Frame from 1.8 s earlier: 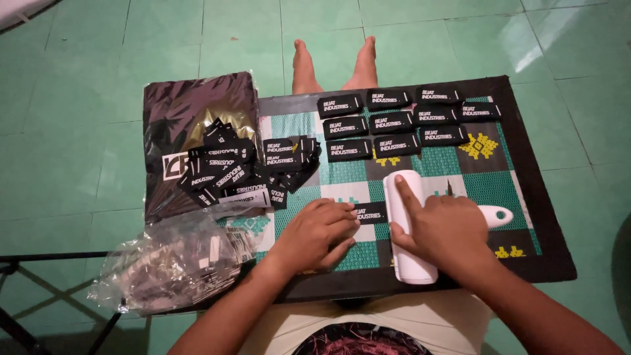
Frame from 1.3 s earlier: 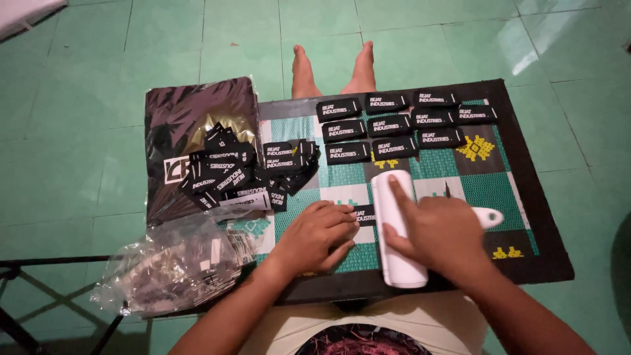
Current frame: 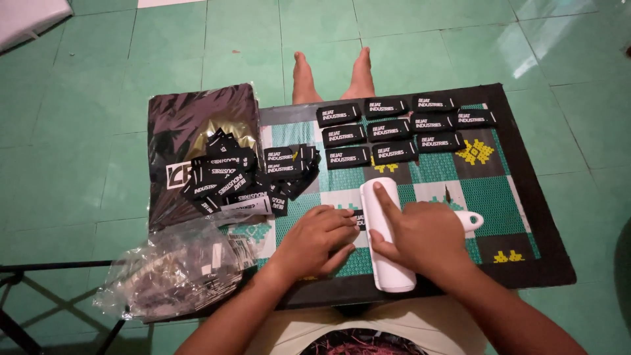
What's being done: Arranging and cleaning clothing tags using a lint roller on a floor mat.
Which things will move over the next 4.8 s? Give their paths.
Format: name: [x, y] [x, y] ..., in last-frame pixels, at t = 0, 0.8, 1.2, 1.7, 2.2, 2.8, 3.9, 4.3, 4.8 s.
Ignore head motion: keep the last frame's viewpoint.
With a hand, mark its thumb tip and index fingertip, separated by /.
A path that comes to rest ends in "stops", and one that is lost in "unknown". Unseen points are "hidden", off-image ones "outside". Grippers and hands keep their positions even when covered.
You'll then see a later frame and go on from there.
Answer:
white lint roller: [394, 233] [431, 230] [393, 233] [431, 230] [398, 230] [422, 227] [410, 230] [437, 224] [450, 198]
right hand: [372, 232]/[374, 188] [408, 228]/[415, 182] [368, 233]/[370, 192] [405, 233]/[410, 189] [374, 231]/[378, 186] [399, 228]/[402, 186] [388, 230]/[388, 189] [416, 229]/[416, 177] [454, 196]/[452, 154]

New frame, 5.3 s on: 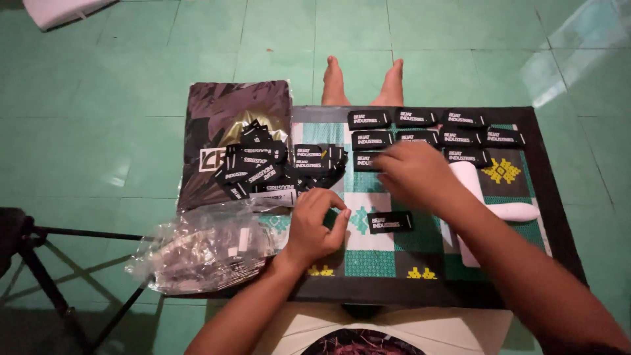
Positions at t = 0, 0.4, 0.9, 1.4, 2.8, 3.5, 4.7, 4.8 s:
black clothing tag with white lettering: [312, 151] [312, 151] [311, 152] [319, 161] [356, 207] stops
left hand: [348, 212]/[344, 211] [346, 210]/[343, 212] [348, 211]/[343, 213] [348, 211]/[342, 206] [354, 215]/[352, 208] [351, 213]/[348, 196] stops
right hand: [379, 176]/[375, 163] [339, 165]/[331, 154] [330, 159]/[333, 159] [344, 166]/[339, 151] [375, 201]/[373, 179] [377, 197]/[379, 179] [379, 207]/[376, 189] [379, 207]/[376, 189]

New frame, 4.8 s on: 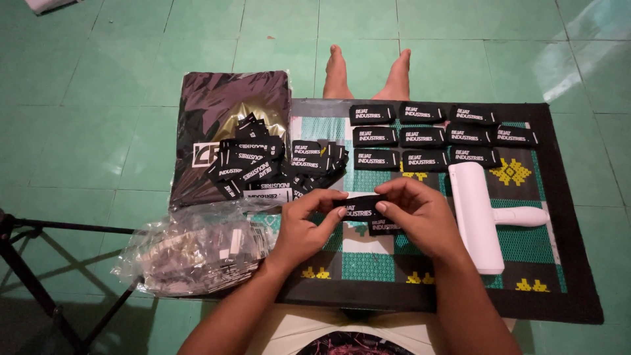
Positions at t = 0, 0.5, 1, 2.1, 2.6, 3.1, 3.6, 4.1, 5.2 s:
black clothing tag with white lettering: [358, 208] [359, 209] [359, 210] [359, 208] [357, 207] [363, 216] [385, 225] [392, 220] [389, 221]
left hand: [343, 208]/[345, 195] [341, 208]/[344, 195] [338, 206]/[344, 194] [337, 203]/[342, 196] [336, 202]/[340, 197] [342, 210]/[347, 203] [367, 226]/[370, 216] [375, 218]/[374, 213] [383, 241]/[375, 202]
right hand: [380, 209]/[377, 190] [379, 209]/[377, 189] [379, 208]/[375, 194] [379, 201]/[374, 193] [379, 202]/[373, 185] [386, 220]/[378, 204] [408, 228]/[402, 214] [413, 223]/[407, 210] [410, 227]/[404, 215]

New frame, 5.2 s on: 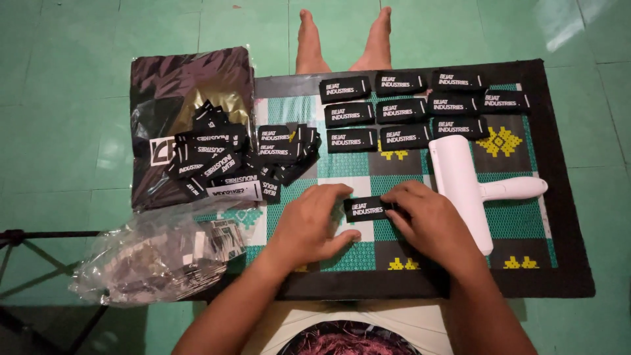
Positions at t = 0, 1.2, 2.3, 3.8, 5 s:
left hand: [361, 231]/[350, 190] [359, 223]/[357, 195] [358, 222]/[357, 195] [356, 222]/[353, 209] [356, 222]/[356, 218]

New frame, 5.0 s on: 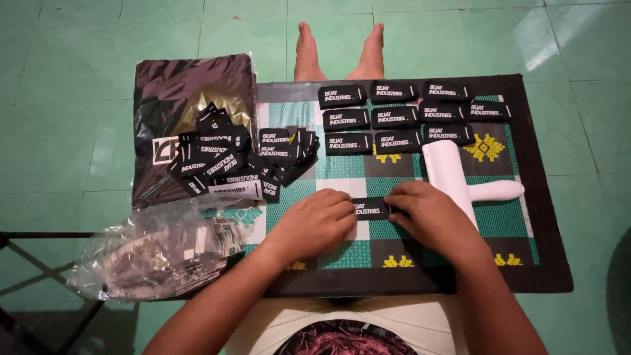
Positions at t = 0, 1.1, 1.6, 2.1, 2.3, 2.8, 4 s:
right hand: [394, 217]/[388, 204] [394, 217]/[390, 205] [379, 220]/[373, 217] [396, 222]/[390, 220] [398, 222]/[387, 219] [390, 219]/[386, 213] [401, 225]/[393, 219]

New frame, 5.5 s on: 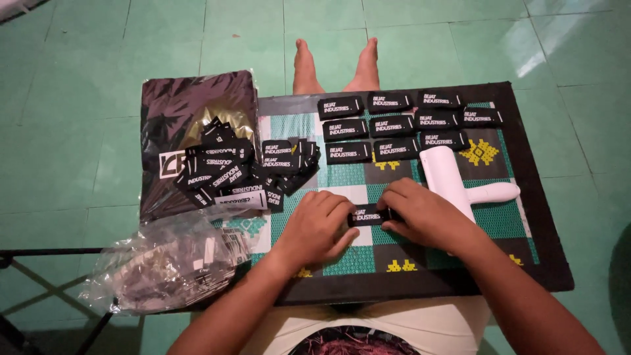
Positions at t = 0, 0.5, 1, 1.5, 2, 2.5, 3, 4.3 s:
left hand: [359, 229]/[353, 211] [355, 225]/[349, 219] [361, 229]/[365, 222] [358, 234]/[362, 224] [360, 238]/[363, 226] [347, 229]/[344, 225] [356, 236]/[359, 225] [351, 237]/[352, 228]
right hand: [385, 227]/[385, 207] [385, 226]/[385, 208] [389, 227]/[382, 221] [403, 225]/[396, 220] [395, 228]/[384, 223] stops

